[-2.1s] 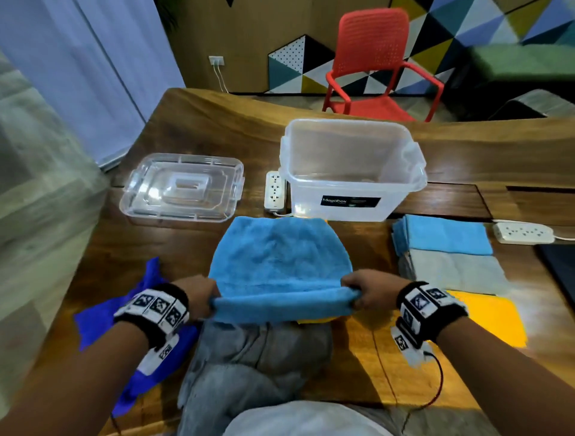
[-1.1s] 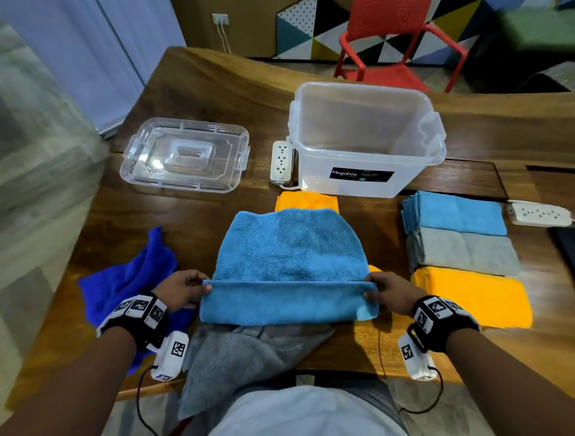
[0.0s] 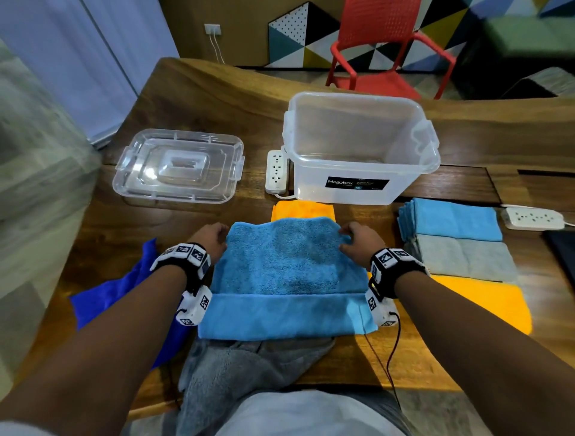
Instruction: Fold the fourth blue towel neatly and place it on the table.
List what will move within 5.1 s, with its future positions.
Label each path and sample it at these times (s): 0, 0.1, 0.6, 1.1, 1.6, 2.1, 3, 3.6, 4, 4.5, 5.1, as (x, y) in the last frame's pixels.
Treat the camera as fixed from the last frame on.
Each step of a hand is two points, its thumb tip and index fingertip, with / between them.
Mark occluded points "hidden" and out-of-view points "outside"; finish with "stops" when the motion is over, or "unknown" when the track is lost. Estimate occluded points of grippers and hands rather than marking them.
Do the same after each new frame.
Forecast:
light blue towel: (287, 280) (287, 280) (287, 282) (289, 288) (287, 297) (287, 298) (291, 298) (292, 287) (317, 259) (320, 259) (327, 265)
left hand: (225, 246)/(225, 230) (229, 243)/(233, 225) (236, 235)/(242, 227) (213, 247)/(220, 241) (198, 285)/(210, 286) (214, 268)/(202, 274) (211, 273)/(207, 265) (204, 273)/(220, 271) (255, 284)/(261, 276) (261, 271)/(260, 259) (273, 288)/(277, 282)
right hand: (341, 245)/(342, 232) (338, 242)/(340, 223) (325, 233)/(319, 225) (358, 241)/(354, 239) (366, 286)/(359, 284) (354, 279)/(363, 275) (361, 282)/(366, 262) (361, 286)/(364, 282) (372, 224)/(373, 212) (315, 295)/(320, 303) (351, 266)/(361, 263)

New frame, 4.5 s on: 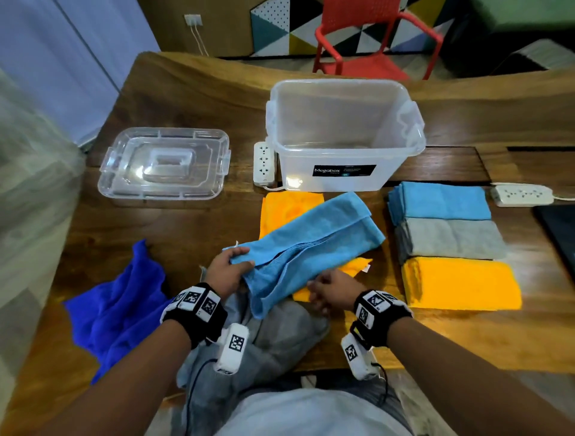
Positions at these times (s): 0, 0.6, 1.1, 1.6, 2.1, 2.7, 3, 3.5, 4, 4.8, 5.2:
light blue towel: (310, 249) (317, 254) (330, 261) (330, 263) (337, 285) (350, 293) (352, 296) (351, 292) (350, 295) (356, 294) (356, 289)
left hand: (252, 264)/(250, 252) (264, 280)/(268, 274) (278, 281)/(280, 280) (287, 294)/(284, 289) (310, 351)/(305, 317) (333, 364)/(310, 332) (332, 371)/(312, 332) (334, 383)/(333, 371) (330, 405)/(337, 376) (333, 335)/(343, 326) (335, 344)/(334, 308)
right hand: (308, 284)/(313, 292) (341, 253)/(352, 250) (338, 305)/(364, 293) (337, 291)/(342, 293) (357, 305)/(362, 304) (386, 355)/(392, 317) (387, 367)/(392, 330) (374, 377)/(374, 367) (369, 394)/(369, 370) (380, 338)/(373, 328) (379, 332)/(370, 312)

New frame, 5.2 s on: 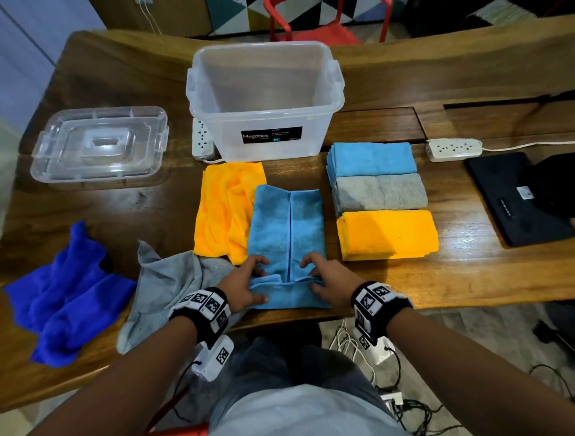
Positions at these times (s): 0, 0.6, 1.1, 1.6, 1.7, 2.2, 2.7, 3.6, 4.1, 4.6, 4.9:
left hand: (268, 299)/(269, 267) (270, 276)/(270, 269) (264, 264)/(265, 265) (266, 260)/(266, 249) (265, 258)/(266, 248) (258, 255)/(261, 250) (274, 298)/(275, 266) (266, 282)/(261, 282) (255, 260)/(254, 253) (258, 258)/(251, 247) (267, 279)/(272, 259)
right hand: (310, 284)/(302, 267) (312, 268)/(304, 262) (316, 271)/(309, 265) (311, 261)/(311, 250) (311, 261)/(310, 249) (299, 276)/(297, 261) (299, 297)/(289, 268) (319, 290)/(307, 278) (320, 253)/(317, 246) (297, 287)/(290, 258) (307, 271)/(289, 254)

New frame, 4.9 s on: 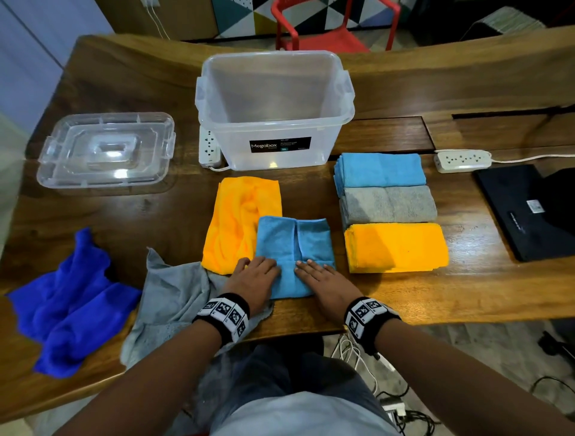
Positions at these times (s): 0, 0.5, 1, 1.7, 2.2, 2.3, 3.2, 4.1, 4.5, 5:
light blue towel: (294, 256) (295, 256) (294, 248) (291, 245) (289, 242) (290, 241) (290, 242) (299, 234) (350, 167) (384, 163)
left hand: (273, 291)/(278, 271) (276, 275)/(274, 260) (276, 232)/(267, 228) (275, 226)/(274, 222) (278, 221)/(277, 221) (277, 220)/(279, 219) (285, 245)/(284, 219) (278, 226)/(274, 213) (321, 153)/(315, 140) (356, 170)/(358, 139)
right hand: (313, 283)/(295, 265) (312, 271)/(308, 260) (300, 265)/(298, 237) (312, 237)/(308, 224) (301, 237)/(302, 219) (294, 240)/(298, 219) (294, 247)/(298, 220) (315, 237)/(311, 220) (383, 159)/(386, 141) (423, 159)/(427, 143)

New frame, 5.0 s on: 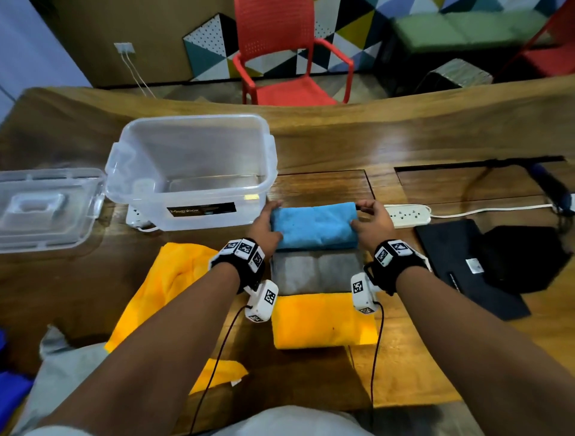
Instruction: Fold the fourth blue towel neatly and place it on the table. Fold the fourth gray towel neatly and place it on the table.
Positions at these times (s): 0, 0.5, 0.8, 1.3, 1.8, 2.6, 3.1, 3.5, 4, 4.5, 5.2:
light blue towel: (314, 226) (312, 225) (309, 229) (304, 228) (256, 251) stops
gray towel: (63, 373) (63, 373) (63, 373) (63, 373) (63, 373) (36, 426) (40, 376) outside outside outside outside
left hand: (282, 236)/(284, 203) (290, 236)/(285, 213) (287, 241)/(283, 217) (271, 246)/(266, 217) (133, 304)/(136, 299) (105, 362)/(99, 334) (126, 302)/(132, 289) (140, 335)/(129, 317) (123, 321)/(126, 313) (81, 299)/(70, 314) outside
right hand: (351, 222)/(355, 206) (330, 232)/(334, 207) (330, 238)/(335, 215) (331, 233)/(336, 209) (209, 281)/(204, 278) (145, 369)/(151, 359) (156, 304)/(156, 299) (134, 299)/(120, 288) (150, 335)/(128, 315) (109, 299)/(90, 273) (135, 152)/(121, 144)

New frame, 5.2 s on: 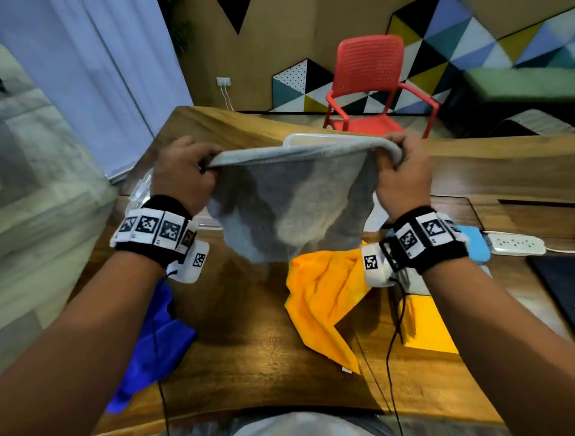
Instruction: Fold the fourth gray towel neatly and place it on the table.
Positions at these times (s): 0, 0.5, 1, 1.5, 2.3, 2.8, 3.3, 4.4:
gray towel: (295, 198) (292, 277) (284, 298) (283, 291) (279, 243) (284, 247) (284, 237) (289, 305)
left hand: (207, 170)/(219, 149) (224, 317)/(235, 313) (228, 339)/(237, 336) (213, 303)/(214, 306) (197, 231)/(203, 221) (171, 169)/(183, 176) (179, 205)/(198, 203) (214, 318)/(214, 330)
right hand: (379, 149)/(379, 141) (352, 316)/(343, 311) (344, 338)/(337, 334) (347, 302)/(347, 301) (368, 230)/(364, 229) (400, 176)/(392, 181) (392, 217)/(380, 214) (366, 325)/(359, 328)

